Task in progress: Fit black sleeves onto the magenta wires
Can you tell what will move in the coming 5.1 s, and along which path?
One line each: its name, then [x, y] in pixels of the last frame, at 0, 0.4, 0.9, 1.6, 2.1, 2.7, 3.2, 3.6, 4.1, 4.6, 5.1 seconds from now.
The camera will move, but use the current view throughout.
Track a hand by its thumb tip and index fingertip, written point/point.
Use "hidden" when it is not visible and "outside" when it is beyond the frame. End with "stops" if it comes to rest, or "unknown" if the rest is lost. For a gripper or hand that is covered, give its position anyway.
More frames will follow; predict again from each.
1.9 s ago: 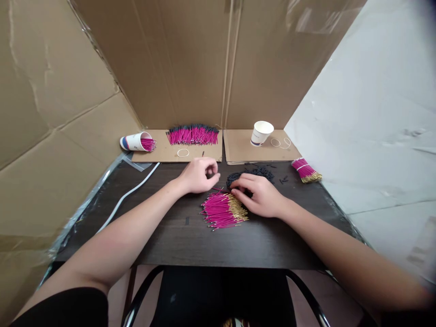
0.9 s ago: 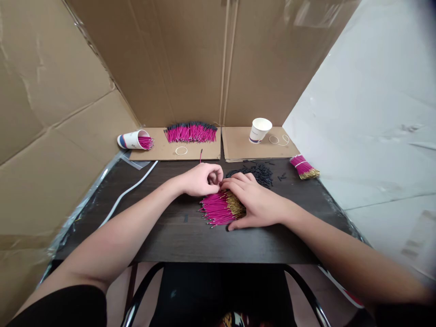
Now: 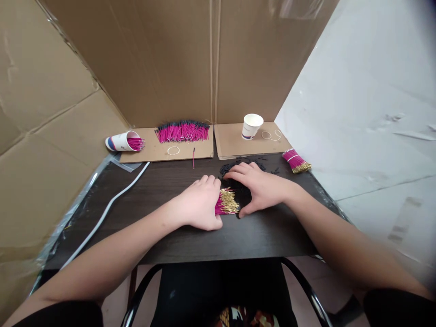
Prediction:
loose bunch of gold-tipped magenta wires: [219, 202] [220, 202] [219, 200] [208, 170] [210, 172] [215, 175] [213, 173] [216, 177] stops
single gold-tipped magenta wire: hidden hidden hidden [217, 202] [216, 201] [224, 177] hidden hidden hidden hidden hidden
left hand: [218, 216]/[218, 196] [215, 211]/[217, 198] [216, 207]/[215, 201] [215, 178]/[211, 177] [225, 181]/[214, 183] [229, 186]/[222, 186] [233, 179]/[224, 180] [235, 187]/[227, 178] [236, 188]/[226, 179] stops
right hand: [239, 219]/[223, 181] [242, 218]/[224, 184] [241, 217]/[224, 183] [230, 201]/[238, 194] [231, 195]/[233, 199] [231, 175]/[241, 172] [228, 186]/[233, 167] [229, 191]/[223, 169] [230, 192]/[223, 159] [228, 195]/[220, 157] [234, 186]/[223, 173]

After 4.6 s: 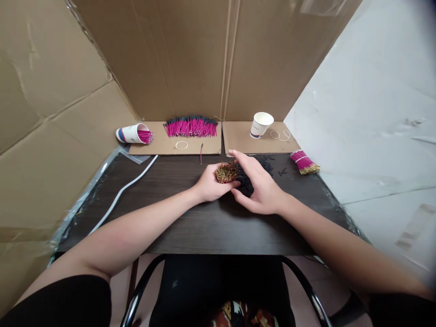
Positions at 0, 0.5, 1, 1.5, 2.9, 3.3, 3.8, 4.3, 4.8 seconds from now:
right hand: [236, 191]/[233, 153] [243, 183]/[233, 168] [242, 177]/[232, 172] [242, 178]/[236, 175] [243, 184]/[236, 184] [243, 184]/[237, 183] [245, 183]/[240, 184] [247, 184]/[242, 183] [256, 165]/[256, 168]

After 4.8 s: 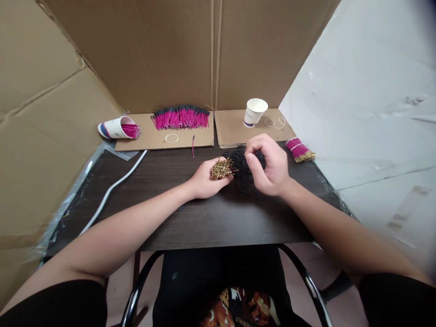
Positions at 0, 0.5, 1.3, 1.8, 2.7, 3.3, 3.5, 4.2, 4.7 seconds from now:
left hand: [235, 179]/[228, 173] [235, 180]/[228, 170] [233, 180]/[231, 168] [231, 180]/[230, 174] [233, 175]/[230, 169] [229, 159]/[227, 157] [235, 165]/[234, 158] [239, 169]/[233, 168] [238, 167]/[238, 164]
right hand: [248, 156]/[247, 159] [229, 185]/[221, 147] [223, 198]/[215, 154] [222, 201]/[211, 158] [224, 195]/[213, 157] [219, 187]/[221, 170] [219, 189]/[216, 173] [227, 185]/[227, 185] [224, 185]/[224, 184]

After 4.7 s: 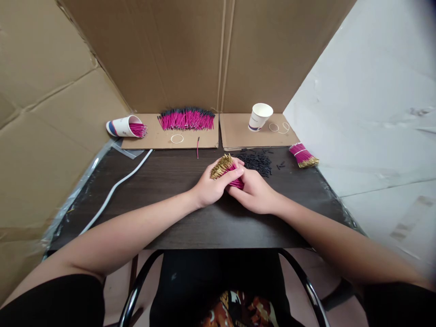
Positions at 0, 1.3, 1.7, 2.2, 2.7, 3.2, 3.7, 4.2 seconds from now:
loose bunch of gold-tipped magenta wires: [229, 172] [281, 134] [282, 156] [260, 157] [250, 164] [259, 156] [244, 164] [253, 158]
pile of black sleeves: [254, 163] [251, 170] [250, 172] [242, 173] [241, 177] [243, 175] [241, 180] [242, 177]
left hand: [244, 170]/[242, 167] [250, 206]/[249, 162] [255, 202]/[242, 156] [250, 197]/[237, 150] [248, 196]/[238, 150] stops
right hand: [228, 186]/[229, 186] [267, 144]/[265, 140] [271, 163]/[270, 159] [252, 166]/[249, 160] [247, 175]/[240, 166] [252, 165]/[249, 157] [241, 174]/[236, 167] [250, 168]/[243, 157]

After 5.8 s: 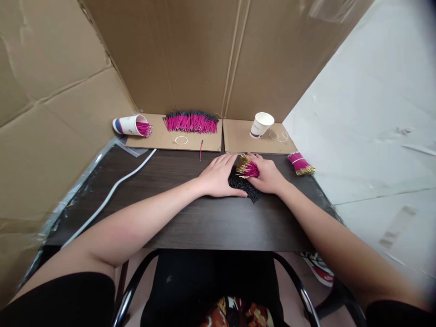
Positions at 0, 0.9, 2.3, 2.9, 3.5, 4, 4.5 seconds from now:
loose bunch of gold-tipped magenta wires: [249, 168] [246, 168] [278, 163] [248, 167] [241, 159] [257, 154] [255, 158]
left hand: [247, 197]/[241, 155] [246, 197]/[240, 153] [242, 195]/[243, 161] [246, 200]/[245, 162] [246, 202]/[241, 161] [248, 196]/[242, 160] [247, 207]/[245, 157]
right hand: [246, 176]/[238, 160] [244, 177]/[232, 159] [270, 172]/[267, 167] [242, 175]/[244, 176] [234, 168]/[240, 171] [252, 163]/[253, 164] [254, 166]/[257, 167]

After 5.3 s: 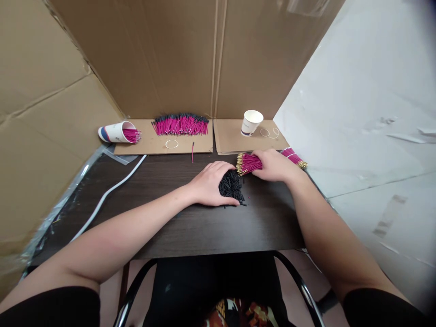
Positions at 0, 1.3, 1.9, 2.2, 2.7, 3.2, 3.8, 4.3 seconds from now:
loose bunch of gold-tipped magenta wires: [251, 163] [250, 169] [250, 169] [250, 169] [250, 169] [247, 170] [249, 171] [250, 174]
left hand: [239, 206]/[238, 171] [230, 177]/[229, 174] [229, 175]/[228, 175] [231, 173]/[229, 174] [225, 165]/[224, 174] stops
right hand: [254, 170]/[253, 165] [253, 169]/[251, 158] [275, 189]/[280, 190] [252, 177]/[257, 178] [228, 172]/[231, 171] [237, 164]/[243, 159] [240, 164]/[247, 162] [242, 168]/[244, 164]

